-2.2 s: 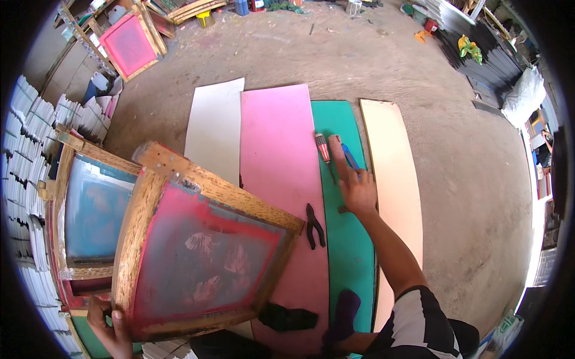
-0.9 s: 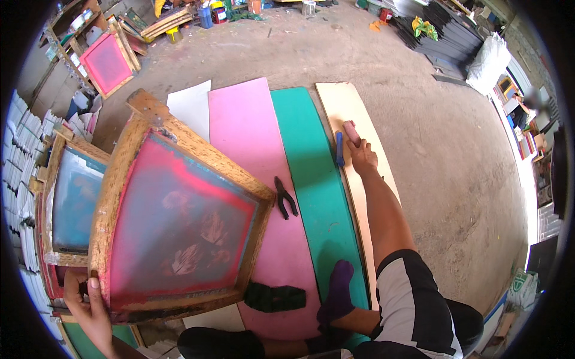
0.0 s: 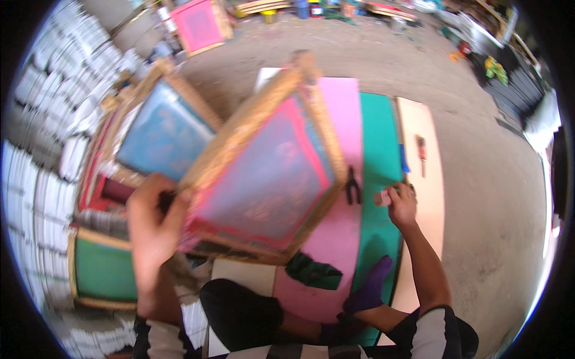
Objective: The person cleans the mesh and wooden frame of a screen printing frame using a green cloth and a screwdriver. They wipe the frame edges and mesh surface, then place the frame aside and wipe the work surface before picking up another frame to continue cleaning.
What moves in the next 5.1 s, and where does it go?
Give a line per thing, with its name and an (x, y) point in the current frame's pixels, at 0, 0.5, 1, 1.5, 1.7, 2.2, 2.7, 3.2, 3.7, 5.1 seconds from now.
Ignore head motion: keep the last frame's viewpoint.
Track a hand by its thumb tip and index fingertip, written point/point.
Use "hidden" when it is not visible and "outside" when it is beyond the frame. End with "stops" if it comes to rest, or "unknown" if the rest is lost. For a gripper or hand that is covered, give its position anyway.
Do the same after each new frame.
wooden screen printing frame with pink mesh: (262, 175) (262, 209) (267, 205) (281, 214) (280, 216) (271, 209) (267, 211) (265, 212) (270, 209) (290, 189)
hammer with reddish wooden handle: (392, 195) (389, 223) (396, 229) (345, 258) (298, 276) (263, 285) (253, 278) (253, 280) (251, 280) (429, 214)
left hand: (187, 191)/(174, 195) (230, 253)/(182, 216) (228, 252)/(182, 216) (233, 258)/(194, 226) (188, 255)/(190, 214) (171, 256)/(190, 222) (170, 251)/(192, 222) (172, 249)/(191, 223) (171, 246)/(191, 222) (212, 244)/(166, 217)
right hand: (394, 197)/(391, 186) (386, 223)/(384, 214) (386, 238)/(401, 219) (337, 260)/(344, 242) (294, 276)/(302, 258) (255, 288)/(263, 263) (254, 283)/(264, 255) (255, 286)/(265, 256) (256, 286)/(265, 257) (415, 206)/(423, 196)

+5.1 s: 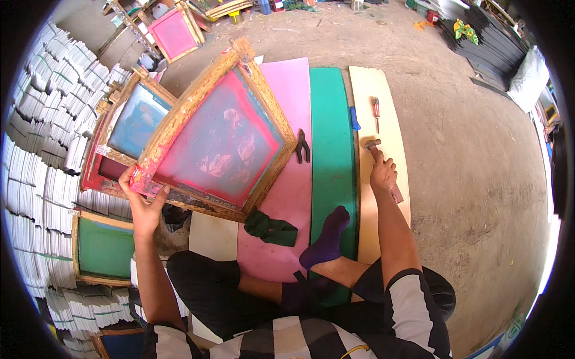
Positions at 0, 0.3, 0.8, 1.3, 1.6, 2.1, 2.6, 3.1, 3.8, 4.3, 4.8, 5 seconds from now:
wooden screen printing frame with pink mesh: (220, 142) (215, 147) (195, 155) (196, 152) (195, 148) (196, 146) (194, 148) (192, 157) (190, 162) (186, 146) (180, 163) (175, 162)
green cloth: (270, 229) (270, 229) (244, 222) (164, 180) (210, 200) (204, 195) (193, 217) (176, 215) (179, 228) (179, 231) (203, 242) (202, 224)
left hand: (165, 186)/(134, 165) (159, 179)/(139, 162) (133, 186)/(146, 159) (134, 185)/(145, 161) (133, 182)/(145, 160) (134, 183)/(145, 161) (133, 186)/(146, 162) (137, 185)/(149, 162) (141, 182)/(154, 162) (139, 173)/(152, 157) (139, 170)/(151, 154) (158, 168)/(168, 153)
right hand: (375, 165)/(383, 154) (306, 198)/(308, 185) (258, 223)/(254, 212) (178, 199)/(168, 191) (216, 213)/(210, 207) (210, 213)/(204, 205) (194, 216)/(189, 199) (174, 201)/(177, 196) (176, 195)/(180, 193) (171, 178)/(172, 182) (194, 222)/(194, 221) (194, 209)/(199, 207)

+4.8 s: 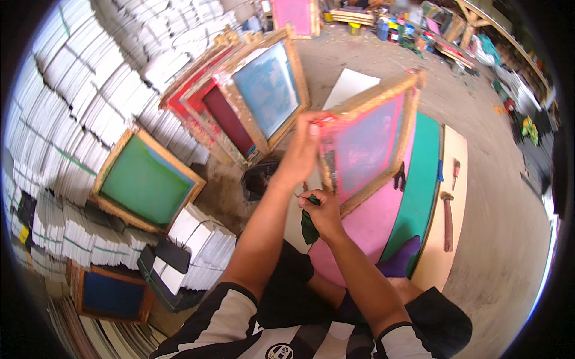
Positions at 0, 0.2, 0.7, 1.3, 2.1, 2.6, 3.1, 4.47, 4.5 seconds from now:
wooden screen printing frame with pink mesh: (367, 144) (377, 142) (369, 106) (374, 141) (379, 147) (378, 145) (377, 142) (372, 138) (372, 137)
green cloth: (309, 224) (298, 206) (284, 199) (312, 230) (345, 224) (346, 228) (339, 180) (333, 201) (335, 200)
left hand: (315, 124)/(323, 116) (352, 136)/(356, 127) (356, 150)/(356, 128) (344, 151)/(338, 122) (335, 169)/(324, 119) (329, 171)/(322, 118) (328, 174)/(320, 119) (322, 154)/(302, 108) (322, 153)/(302, 108)
right hand: (301, 200)/(300, 199) (290, 187)/(294, 187) (278, 169)/(280, 168) (317, 243)/(317, 238) (354, 231)/(357, 225) (362, 227)/(361, 221) (341, 190)/(349, 168) (337, 206)/(340, 204) (338, 207)/(341, 205)

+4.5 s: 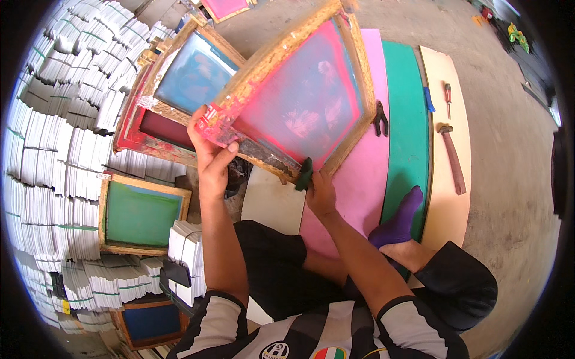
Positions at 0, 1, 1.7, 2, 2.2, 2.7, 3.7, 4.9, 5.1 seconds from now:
green cloth: (304, 174) (328, 195) (329, 196) (330, 197) (329, 197) (329, 197) (328, 199) (329, 180) (337, 198)
left hand: (236, 146)/(202, 107) (273, 158)/(236, 139) (296, 178)/(261, 160) (297, 178)/(267, 161) (296, 177)/(266, 161) (297, 180)/(264, 161) (293, 177)/(269, 164) (284, 182)/(259, 169) (286, 183)/(267, 169)
right hand: (311, 180)/(312, 177) (338, 210)/(342, 200) (339, 215)/(340, 206) (341, 215)/(340, 209) (341, 215)/(340, 210) (340, 215)/(339, 204) (337, 211)/(336, 204) (335, 174)/(335, 171) (343, 189)/(340, 184)

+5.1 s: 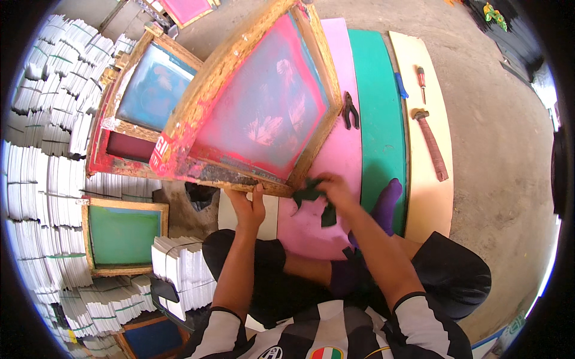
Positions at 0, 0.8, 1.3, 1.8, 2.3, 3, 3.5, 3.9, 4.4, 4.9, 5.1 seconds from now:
wooden screen printing frame with pink mesh: (259, 108) (260, 112) (269, 103) (280, 108) (254, 103) (249, 100) (251, 97) (250, 86) (244, 90) (249, 89) (249, 88)
green cloth: (314, 197) (320, 159) (326, 166) (343, 180) (335, 194) (308, 161) (272, 39) (224, 85) (217, 107) (215, 119) (261, 154)
left hand: (258, 187)/(237, 174) (260, 197)/(240, 182) (264, 189)/(253, 177) (206, 183)/(159, 163) (156, 131)/(160, 115) (149, 123)/(156, 109) (153, 135)/(160, 116) (150, 138)/(158, 118) (152, 143)/(158, 122) (148, 144)/(155, 122) (152, 141)/(155, 123)
right hand: (319, 186)/(315, 182) (325, 155)/(325, 156) (328, 174)/(327, 172) (346, 208)/(346, 197) (340, 211)/(336, 194) (319, 154)/(313, 140) (271, 35)/(274, 44) (215, 97)/(218, 96) (228, 125)/(215, 113) (230, 143)/(217, 134) (264, 169)/(254, 160)

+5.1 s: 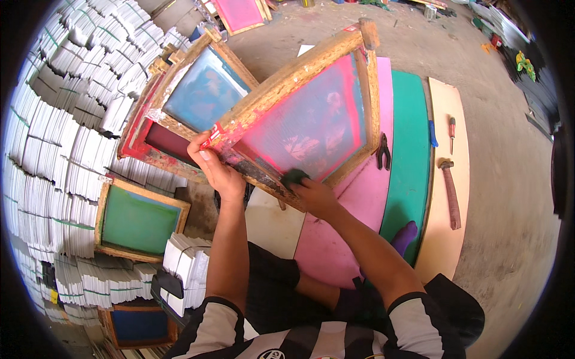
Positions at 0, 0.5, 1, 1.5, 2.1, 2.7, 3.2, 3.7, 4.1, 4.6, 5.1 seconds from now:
green cloth: (294, 180) (301, 178) (359, 79) (368, 101) (368, 124) (364, 113) (361, 122) (340, 158) (310, 161) (346, 102) (288, 136)
left hand: (202, 150)/(206, 133) (203, 161)/(207, 139) (210, 167)/(214, 143) (212, 170)/(210, 148) (205, 174)/(205, 149) (199, 176)/(199, 152) (197, 180)/(198, 155) (194, 184)/(195, 158) (201, 182)/(197, 157) (205, 177)/(202, 152) (206, 178)/(206, 152)
right hand: (295, 194)/(287, 184) (303, 195)/(301, 187) (353, 99)/(352, 92) (363, 123)/(363, 112) (364, 140)/(361, 131) (354, 127)/(354, 122) (355, 138)/(358, 140) (331, 174)/(335, 171) (301, 178)/(308, 174) (320, 120)/(325, 119) (285, 176)/(280, 171)

